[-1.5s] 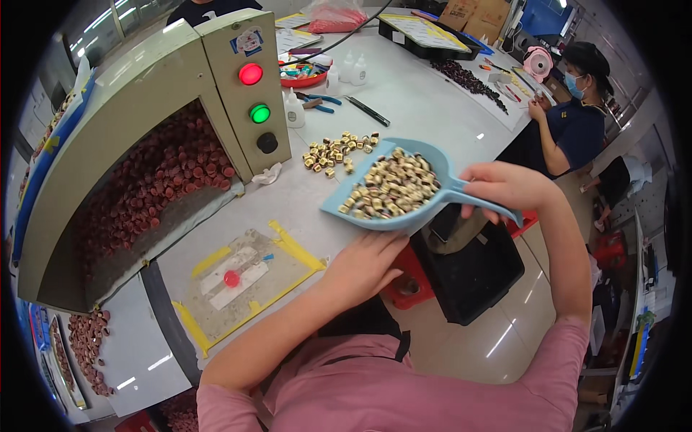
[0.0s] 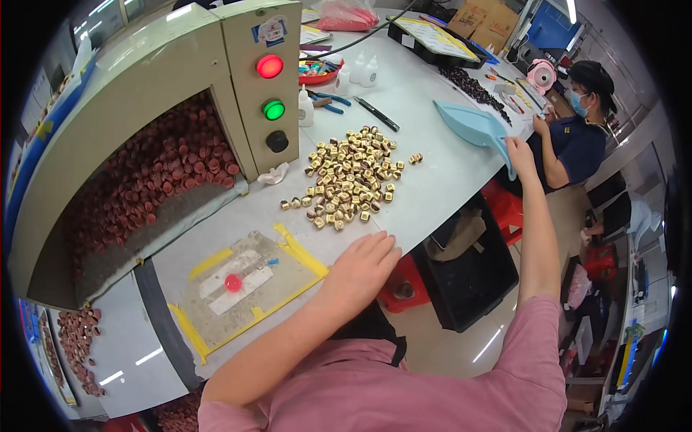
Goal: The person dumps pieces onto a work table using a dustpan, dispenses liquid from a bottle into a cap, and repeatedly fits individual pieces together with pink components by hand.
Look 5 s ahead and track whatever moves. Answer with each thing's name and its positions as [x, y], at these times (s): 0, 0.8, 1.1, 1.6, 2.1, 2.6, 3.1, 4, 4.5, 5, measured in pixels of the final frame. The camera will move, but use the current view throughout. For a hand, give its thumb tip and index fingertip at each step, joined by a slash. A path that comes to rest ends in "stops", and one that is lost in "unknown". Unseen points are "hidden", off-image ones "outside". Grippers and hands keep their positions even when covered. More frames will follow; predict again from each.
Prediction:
white squeeze bottle: [305, 109] hidden hidden [282, 228] [247, 272] [245, 273] [249, 264] [318, 115] [308, 114] [308, 114]
left hand: [389, 271]/[400, 249] [366, 291]/[377, 267] [362, 291]/[371, 269] [363, 296]/[367, 279] [366, 294]/[369, 279] [367, 293]/[370, 282] [366, 292]/[369, 280] [365, 290]/[375, 268] [320, 255]/[322, 243] [205, 192]/[204, 188]
right hand: [508, 138]/[510, 139] [304, 120]/[314, 100] [311, 117]/[316, 113] [301, 238]/[292, 210] [273, 280]/[260, 256] [271, 279]/[257, 256] [271, 272]/[258, 248] [315, 123]/[329, 107] [295, 213]/[286, 208] [283, 249]/[295, 234]

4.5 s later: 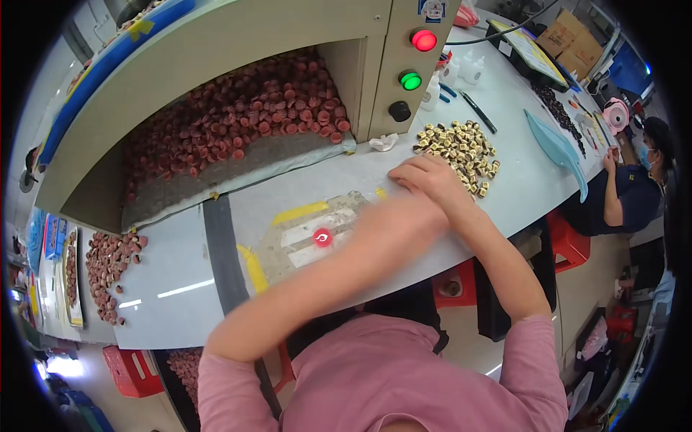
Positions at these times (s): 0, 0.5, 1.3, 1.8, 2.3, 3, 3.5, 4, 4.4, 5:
small pink cup: hidden hidden hidden [300, 262] [283, 260] [285, 258] [292, 263] [317, 279] [333, 278] [357, 276]
cream and brown piece: hidden hidden hidden [385, 213] [308, 245] [310, 242] [296, 263] [323, 276] [339, 279] [353, 276]
left hand: [429, 226]/[433, 216] [319, 138]/[317, 134] [301, 271]/[298, 255] [286, 267]/[297, 245] [277, 267]/[280, 245] [279, 265]/[283, 246] [292, 273]/[291, 254] [308, 276]/[292, 236] [345, 280]/[340, 241] [348, 269]/[351, 240]
right hand: [406, 182]/[398, 174] [387, 213]/[403, 202] [406, 210]/[403, 207] [396, 219]/[392, 210] [326, 248]/[312, 239] [322, 244]/[314, 235] [306, 271]/[297, 258] [316, 292]/[309, 270] [346, 293]/[333, 276] [366, 280]/[354, 269]

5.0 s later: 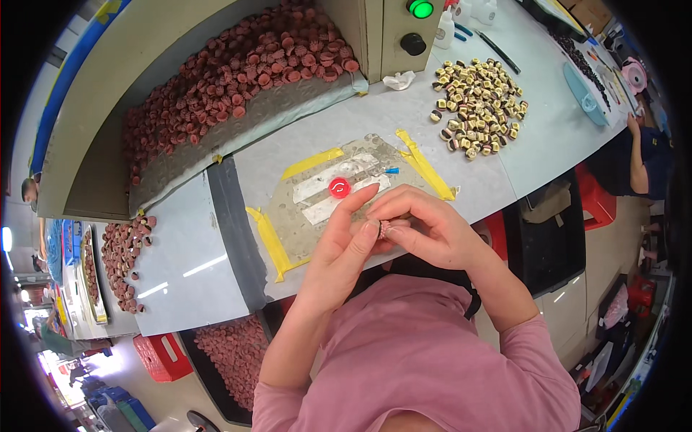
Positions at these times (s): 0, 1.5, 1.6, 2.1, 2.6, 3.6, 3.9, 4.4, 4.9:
small pink cup: hidden hidden hidden [295, 215] [290, 217] [300, 225] [319, 236] [346, 241] [351, 240]
cream and brown piece: [436, 116] [436, 116] [416, 124] [389, 136] [295, 204] [272, 235] [290, 245] [319, 248] hidden
left hand: [373, 220]/[375, 187] [250, 126]/[248, 120] [250, 164]/[252, 153] [280, 223]/[292, 198] [282, 227]/[287, 200] [296, 235]/[299, 211] [308, 237]/[300, 200] [338, 238]/[331, 196] [338, 239]/[339, 206]
right hand: [395, 233]/[380, 221] [439, 126]/[430, 115] [436, 131]/[427, 120] [415, 134]/[412, 127] [339, 195]/[327, 186] [314, 233]/[305, 218] [319, 249]/[314, 222] [347, 254]/[330, 232] [362, 244]/[346, 227]

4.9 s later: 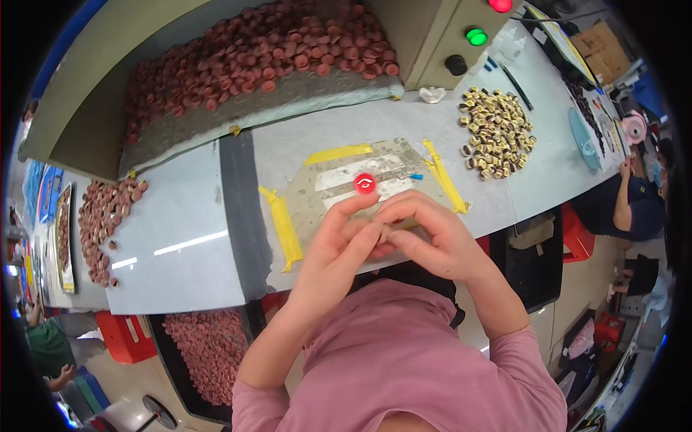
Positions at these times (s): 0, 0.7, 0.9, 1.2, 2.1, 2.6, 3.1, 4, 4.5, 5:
small pink cup: hidden hidden hidden [288, 82] [325, 203] [326, 204] [336, 211] [397, 230] [393, 238] hidden
cream and brown piece: hidden hidden hidden [440, 144] [356, 183] [355, 184] [343, 212] [389, 230] hidden hidden
left hand: [374, 231]/[373, 198] [187, 143]/[179, 125] [298, 92]/[293, 77] [304, 87]/[299, 77] [317, 211]/[326, 188] [312, 212]/[321, 189] [332, 221]/[333, 200] [385, 223]/[388, 195] [379, 240]/[385, 215] [161, 182]/[153, 162]
right hand: [396, 239]/[383, 220] [461, 144]/[458, 133] [450, 157]/[450, 149] [455, 149]/[453, 137] [377, 190]/[366, 178] [370, 187]/[365, 177] [350, 224]/[350, 205] [407, 246]/[392, 220] [414, 234]/[407, 221] [479, 153]/[477, 140]

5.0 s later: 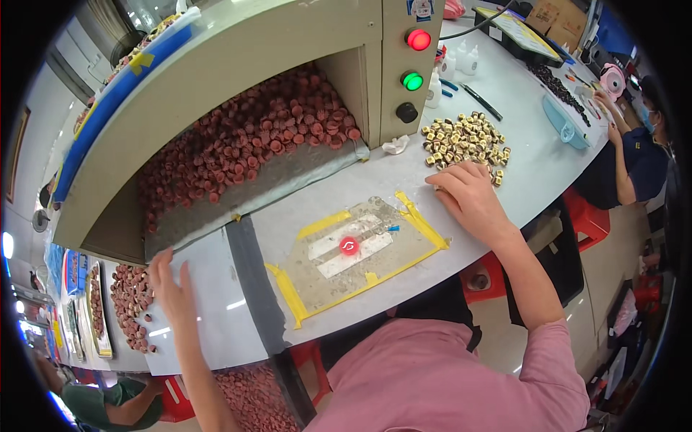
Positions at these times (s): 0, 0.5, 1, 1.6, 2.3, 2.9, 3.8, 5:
small pink cup: hidden hidden [295, 265] [315, 273] [318, 271] [328, 279] [366, 286] [371, 286]
cream and brown piece: hidden hidden [427, 211] [346, 248] [344, 247] [334, 280] [361, 287] [373, 282]
left hand: [186, 265]/[177, 250] [342, 153]/[331, 145] [303, 271]/[299, 246] [308, 280]/[313, 257] [312, 279]/[315, 261] [326, 284]/[330, 267] [356, 284]/[353, 253] [362, 278]/[363, 257]
right hand: [444, 195]/[438, 185] [439, 221]/[431, 208] [439, 215]/[434, 207] [360, 250]/[352, 241] [357, 252]/[347, 242] [346, 282]/[334, 271] [375, 289]/[361, 271] [381, 285]/[370, 277]

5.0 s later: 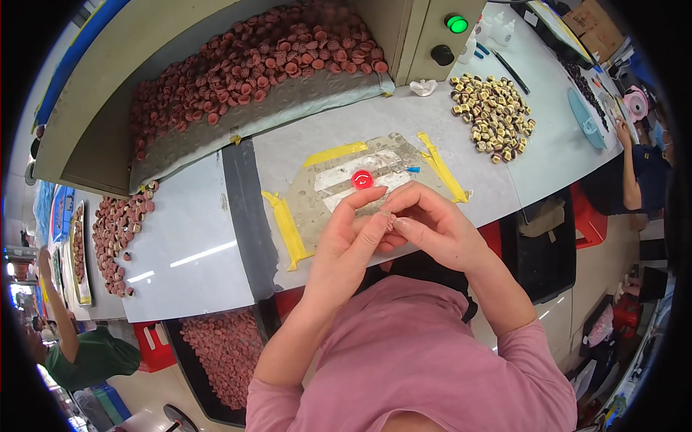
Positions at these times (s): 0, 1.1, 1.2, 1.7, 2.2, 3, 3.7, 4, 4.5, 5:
small pink cup: hidden hidden hidden [258, 183] [330, 200] [318, 197] [309, 200] [310, 200] [320, 199] [330, 204]
cream and brown piece: hidden hidden hidden [463, 164] [464, 166] [450, 168] [346, 186] [343, 186] [352, 180] [338, 205]
left hand: [381, 212]/[381, 190] [205, 147]/[196, 142] [214, 130]/[207, 125] [263, 191]/[258, 164] [335, 210]/[332, 183] [307, 205]/[315, 180] [302, 208]/[307, 184] [301, 208]/[308, 183] [309, 208]/[319, 185] [322, 213]/[326, 193]
right hand: [401, 224]/[389, 212] [476, 150]/[478, 142] [472, 156]/[474, 142] [470, 171]/[468, 158] [470, 177]/[472, 163] [461, 172]/[456, 162] [364, 188]/[352, 177] [358, 188]/[349, 178] [365, 185]/[356, 174] [343, 214]/[339, 195]

